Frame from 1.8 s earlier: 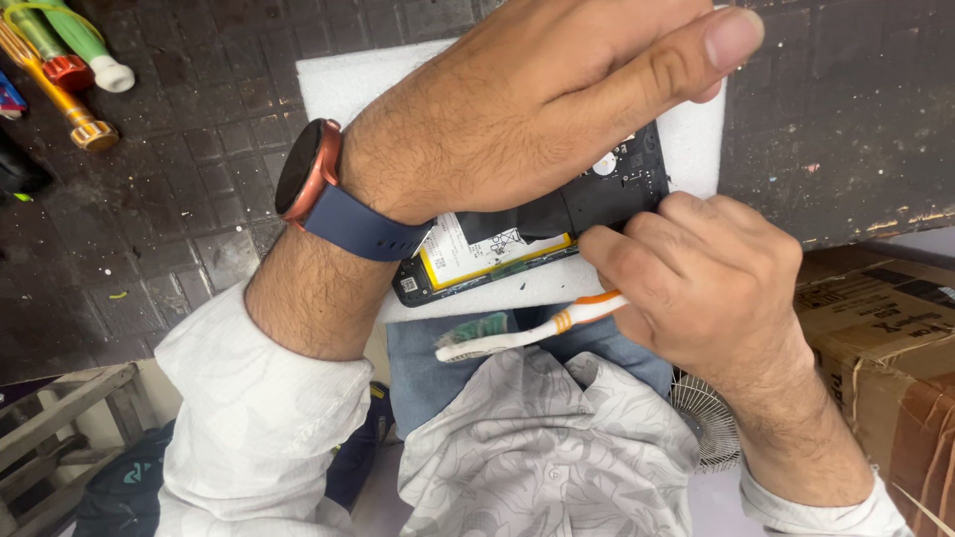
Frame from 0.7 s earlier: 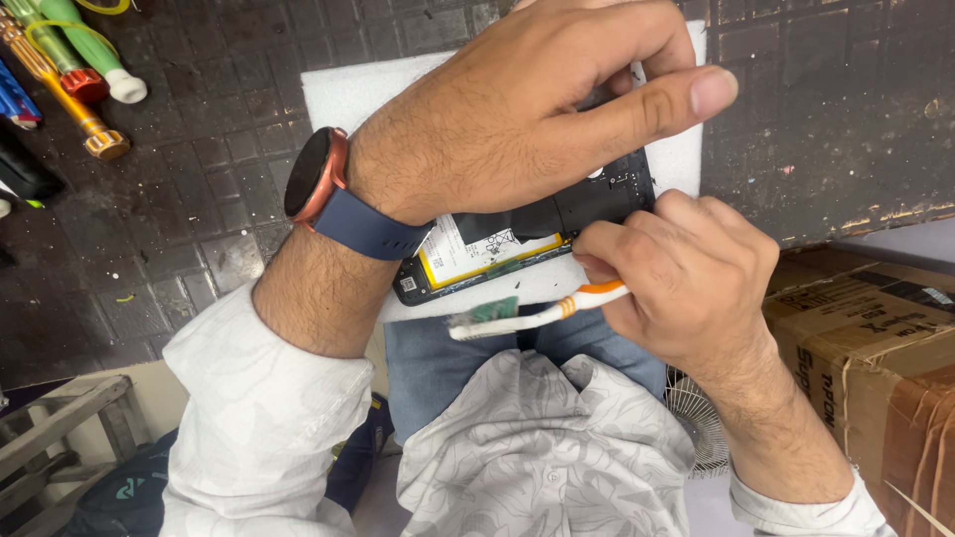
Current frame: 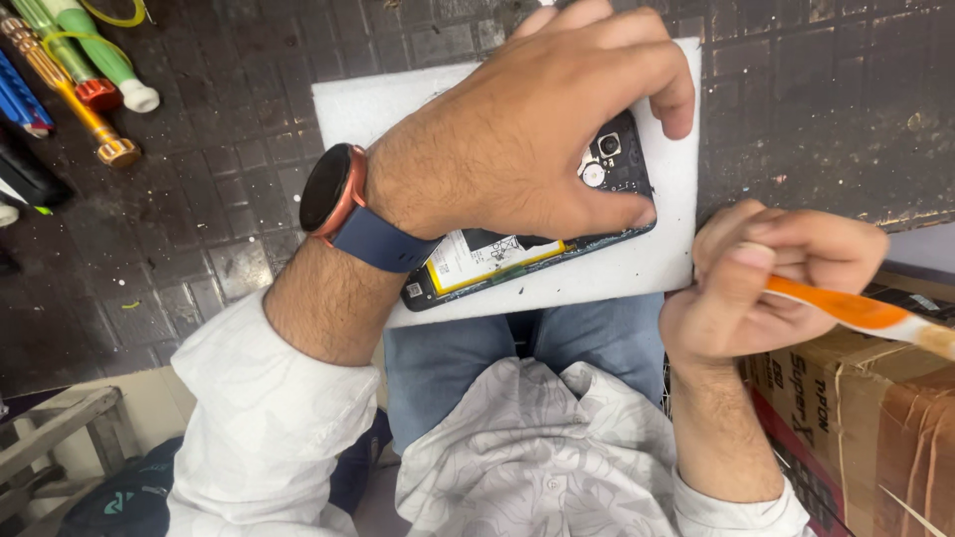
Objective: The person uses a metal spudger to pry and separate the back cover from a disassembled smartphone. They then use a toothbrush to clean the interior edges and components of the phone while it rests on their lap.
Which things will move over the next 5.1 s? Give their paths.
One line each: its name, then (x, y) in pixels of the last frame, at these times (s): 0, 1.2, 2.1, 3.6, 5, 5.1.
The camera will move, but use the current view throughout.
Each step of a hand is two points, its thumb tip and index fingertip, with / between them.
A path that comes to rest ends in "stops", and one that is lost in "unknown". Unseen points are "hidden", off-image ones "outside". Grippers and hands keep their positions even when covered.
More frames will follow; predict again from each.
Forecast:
orange and white toothbrush: (892, 322) (896, 358) (875, 365) (872, 375) (869, 374) (864, 374)
left hand: (636, 217)/(662, 134) (650, 229)/(657, 174) (653, 198)/(655, 170) (643, 202)/(632, 190) stops
right hand: (742, 239)/(772, 230) (750, 246)/(786, 246) (737, 252)/(775, 247) (730, 265)/(772, 252) stops

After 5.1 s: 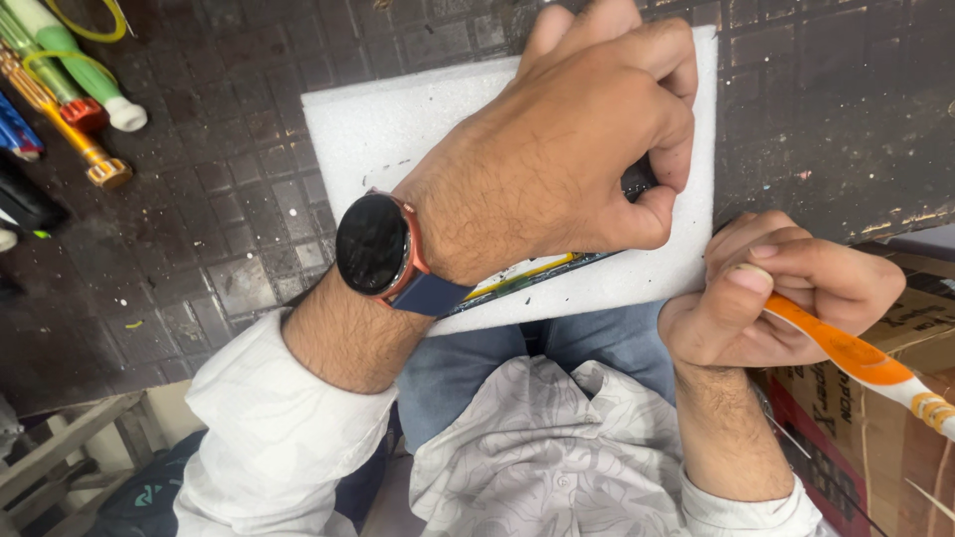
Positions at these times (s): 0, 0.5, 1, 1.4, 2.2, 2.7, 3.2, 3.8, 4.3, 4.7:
orange and white toothbrush: (895, 380) (901, 372) (890, 372) (894, 379) (919, 367) (923, 360) (923, 363) (913, 363) (904, 371) (902, 373)
left hand: (658, 208)/(651, 191) (663, 189)/(656, 183) (664, 212)/(654, 190) (665, 207)/(639, 192) (678, 185)/(664, 141) (689, 169)/(672, 116) (687, 162)/(683, 121) (692, 182)/(671, 149) (670, 214)/(662, 190) (676, 199)/(661, 168)
right hand: (744, 264)/(789, 248) (753, 250)/(798, 245) (743, 254)/(783, 245) (744, 262)/(781, 246) (765, 246)/(804, 242) (772, 244)/(808, 241) (769, 242)/(809, 239) (765, 244)/(806, 240) (756, 249)/(795, 243) (753, 256)/(795, 245)

